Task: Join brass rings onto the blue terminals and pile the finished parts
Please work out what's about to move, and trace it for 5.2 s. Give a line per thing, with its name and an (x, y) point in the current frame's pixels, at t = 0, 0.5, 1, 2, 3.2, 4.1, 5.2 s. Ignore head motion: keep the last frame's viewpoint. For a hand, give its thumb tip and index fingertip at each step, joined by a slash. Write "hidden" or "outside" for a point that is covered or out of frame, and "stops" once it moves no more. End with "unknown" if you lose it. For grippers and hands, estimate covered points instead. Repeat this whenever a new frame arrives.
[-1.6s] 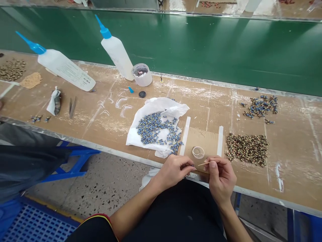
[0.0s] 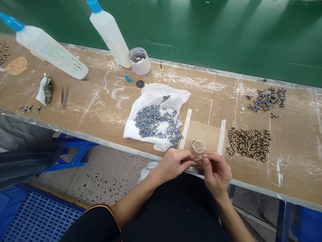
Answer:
thin wooden toothpick: (199, 159) (199, 145) (197, 145) hidden hidden hidden hidden
small blue terminal: (194, 161) (190, 159) (191, 157) (206, 155) (206, 147) (208, 159) (225, 154)
small brass ring: hidden hidden (235, 154) (218, 153) (211, 146) (211, 158) (230, 153)
left hand: (195, 162)/(193, 164) (191, 160)/(191, 161) (191, 159)/(191, 157) (206, 159)/(209, 158) (203, 144)/(203, 152) (195, 154)/(200, 164) (218, 152)/(217, 161)
right hand: (205, 159)/(204, 158) (205, 149)/(203, 145) (239, 159)/(237, 155) (222, 160)/(221, 156) (213, 150)/(214, 154) (211, 160)/(217, 169) (233, 159)/(235, 166)

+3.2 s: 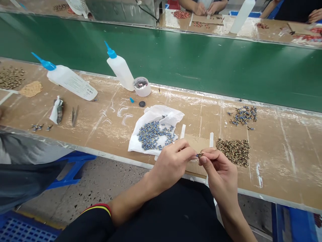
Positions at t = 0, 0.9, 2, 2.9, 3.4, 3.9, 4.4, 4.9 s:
small blue terminal: (197, 155) (199, 164) (209, 160) (198, 161) (199, 164) (201, 163) stops
small brass ring: (200, 155) (201, 164) (213, 159) (201, 160) (201, 165) (204, 163) stops
left hand: (194, 154)/(195, 160) (190, 161)/(194, 169) (205, 159)/(205, 165) (196, 160)/(192, 167) (200, 166)/(194, 176) (199, 165)/(194, 172) (202, 164)/(199, 170) (195, 163)/(196, 173)
right hand: (202, 158)/(203, 161) (201, 165)/(206, 172) (215, 163)/(216, 168) (203, 165)/(204, 167) (203, 168)/(201, 165) (206, 165)/(205, 164) (209, 166)/(208, 164) (208, 166)/(208, 168)

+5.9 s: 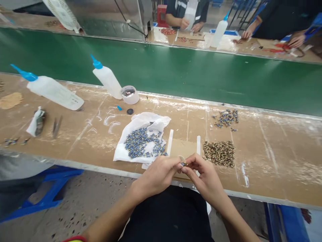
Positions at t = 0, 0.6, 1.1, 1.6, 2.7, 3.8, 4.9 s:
small blue terminal: hidden hidden hidden (154, 140) (180, 175) (176, 171) (177, 172)
left hand: (180, 164)/(177, 175) (150, 149)/(149, 143) (154, 148)/(154, 148) (155, 143)/(154, 145) (178, 178)/(183, 176) (175, 173)/(178, 173) (177, 174)/(178, 173)
right hand: (182, 168)/(182, 168) (224, 118)/(227, 116) (248, 167)/(249, 162) (243, 168)/(243, 164) (205, 174)/(204, 170) (185, 168)/(181, 163) (189, 161)/(188, 161)

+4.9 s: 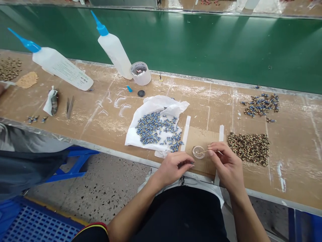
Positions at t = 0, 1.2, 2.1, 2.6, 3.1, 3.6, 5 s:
thin wooden toothpick: (204, 152) (202, 160) (201, 154) stops
small blue terminal: (193, 163) (195, 162) (195, 163) (194, 161) (186, 147) (209, 106) (199, 113)
small brass ring: hidden hidden hidden hidden (234, 145) (220, 100) (202, 112)
left hand: (193, 165)/(195, 164) (195, 164)/(197, 164) (195, 164)/(196, 164) (193, 164)/(194, 164) (186, 151)/(192, 146) (209, 108)/(211, 108) (198, 113)/(198, 117)
right hand: (210, 152)/(209, 152) (210, 161)/(210, 159) (206, 159)/(204, 156) (236, 157)/(233, 148) (237, 148)/(234, 146) (220, 100)/(221, 99) (202, 113)/(204, 115)

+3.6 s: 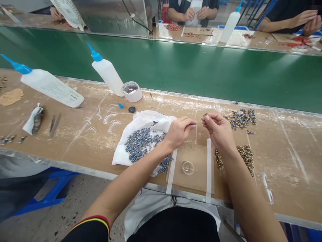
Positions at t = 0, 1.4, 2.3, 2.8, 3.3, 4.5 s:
small blue terminal: (195, 124) (187, 129) stops
small brass ring: (204, 118) (190, 128) stops
left hand: (195, 126)/(197, 125) (187, 129)/(187, 132) (187, 131)/(188, 133) (187, 129)/(188, 132) (185, 130)/(186, 135) (187, 129)/(185, 137)
right hand: (204, 118)/(205, 117) (190, 129)/(192, 131) (190, 130)/(192, 131) (191, 129)/(191, 128) (190, 130)/(190, 133) (189, 131)/(187, 130)

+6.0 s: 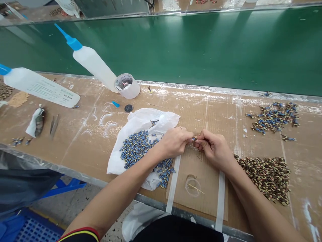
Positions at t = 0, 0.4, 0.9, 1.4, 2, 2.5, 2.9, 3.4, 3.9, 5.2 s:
thin wooden toothpick: (196, 188) (196, 188) (196, 188) (196, 188) (196, 188) (196, 188) (196, 188) (196, 188) (194, 187) (214, 155)
small blue terminal: hidden hidden hidden hidden hidden (161, 150) (197, 138) (200, 146) (204, 153) (205, 155)
left hand: (188, 141)/(187, 145) (190, 138)/(187, 145) (165, 133)/(168, 134) (162, 168)/(163, 169) (164, 166)/(163, 167) (158, 151)/(161, 154) (196, 142)/(199, 138) (200, 149)/(201, 145) (205, 156)/(203, 153) (205, 157)/(205, 154)
right hand: (198, 140)/(199, 146) (196, 138)/(195, 141) (260, 120)/(258, 120) (282, 211)/(274, 196) (277, 215)/(270, 201) (280, 182)/(274, 170) (226, 153)/(219, 147) (206, 204)/(194, 197) (200, 196)/(197, 198) (220, 157)/(218, 155)

